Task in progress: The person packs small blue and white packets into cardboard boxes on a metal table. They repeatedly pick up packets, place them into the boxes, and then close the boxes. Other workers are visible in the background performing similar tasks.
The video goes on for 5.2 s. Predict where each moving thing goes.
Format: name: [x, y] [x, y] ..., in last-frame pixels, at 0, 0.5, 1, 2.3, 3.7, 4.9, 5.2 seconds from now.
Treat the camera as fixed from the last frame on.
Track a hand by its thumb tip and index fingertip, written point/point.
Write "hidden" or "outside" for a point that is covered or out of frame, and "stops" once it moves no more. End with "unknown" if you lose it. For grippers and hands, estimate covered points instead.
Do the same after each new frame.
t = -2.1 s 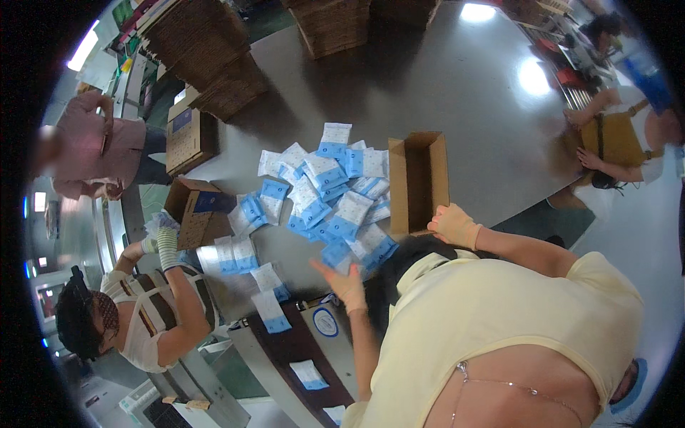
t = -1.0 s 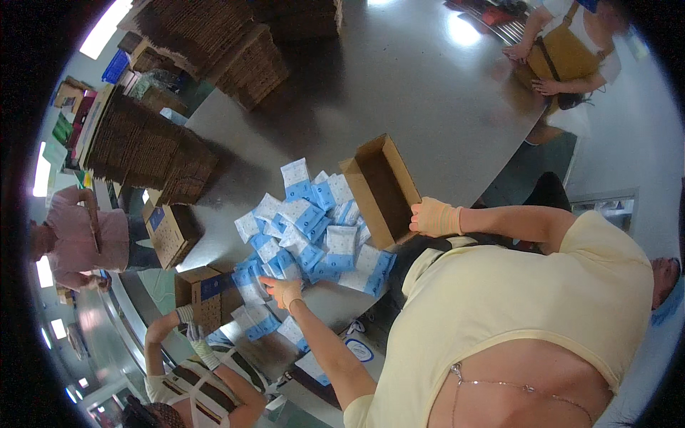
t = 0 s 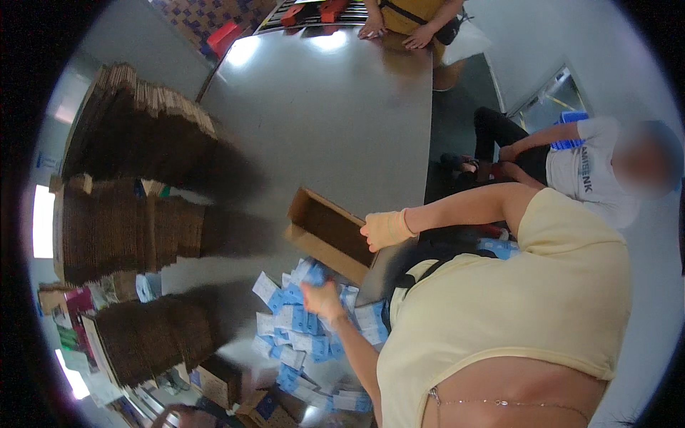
open cardboard box: [332, 233] [317, 257] [326, 262] [333, 246] [324, 259] [321, 268] [324, 262]
bunch of blue and white packets: [310, 276] [328, 261] [345, 261] [363, 246] [353, 263] [352, 278] [362, 278]
bunch of blue and white packets: hidden hidden hidden [360, 394] [365, 317] [327, 264] [345, 266]
left hand: [328, 280]/[313, 283] [333, 269]/[322, 261] [344, 267]/[313, 250] [356, 401]/[355, 405] [382, 310]/[350, 319] [331, 253]/[292, 243] [341, 262]/[327, 244]
right hand: [381, 243]/[378, 244] [371, 265]/[367, 262] [375, 272]/[371, 267] [378, 258]/[362, 260] [374, 267]/[364, 265] [369, 280]/[368, 277] [370, 279]/[372, 275]

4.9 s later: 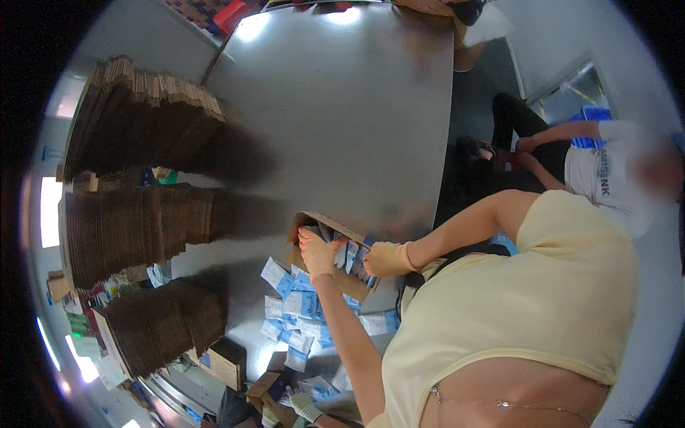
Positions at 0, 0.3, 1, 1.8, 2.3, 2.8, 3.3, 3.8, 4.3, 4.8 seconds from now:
open cardboard box: [333, 255] [336, 249] [342, 248] [335, 252] [335, 252] [353, 261] [337, 269] [351, 130] [432, 17] [432, 17]
bunch of blue and white packets: [363, 263] [373, 264] [379, 239] [381, 240] hidden hidden hidden hidden hidden hidden
bunch of blue and white packets: [339, 251] [357, 253] [347, 246] [347, 246] [347, 246] hidden hidden hidden hidden hidden
bunch of blue and white packets: hidden hidden [353, 384] [355, 371] [341, 337] [319, 228] [318, 252] [350, 109] hidden hidden
left hand: [344, 240]/[304, 229] [353, 250]/[339, 230] [358, 395]/[349, 399] [357, 369]/[351, 368] [340, 346]/[334, 327] [330, 239]/[305, 234] [351, 242]/[324, 229] [354, 279]/[344, 271] [247, 271]/[245, 268] [192, 242]/[199, 236]
right hand: [380, 270]/[379, 266] [382, 268]/[384, 264] [402, 268]/[388, 261] [384, 317]/[379, 317] [338, 298]/[328, 295] [350, 260]/[347, 257] [371, 257]/[372, 245] [384, 125]/[389, 130] [258, 188]/[256, 183] [216, 189]/[216, 184]

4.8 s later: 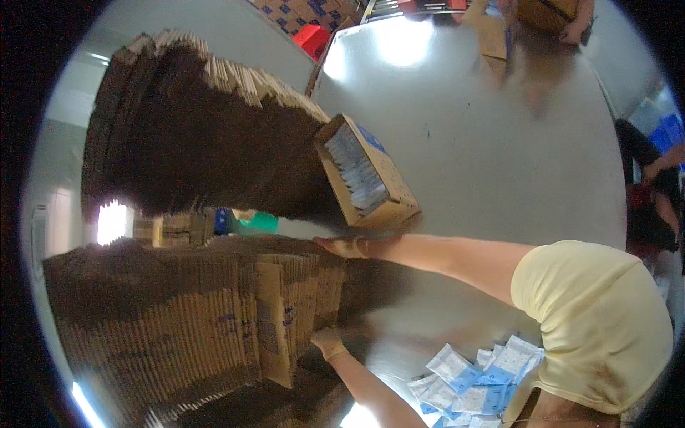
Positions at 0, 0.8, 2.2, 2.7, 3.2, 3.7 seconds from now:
stack of flattened cardboard boxes: [214, 321] [270, 366] [655, 136] hidden hidden hidden
left hand: [302, 316]/[309, 305] [340, 327]/[335, 310] unknown
right hand: [339, 245]/[336, 236] [424, 267]/[407, 260] [587, 214]/[585, 193] [618, 189]/[610, 176] unknown

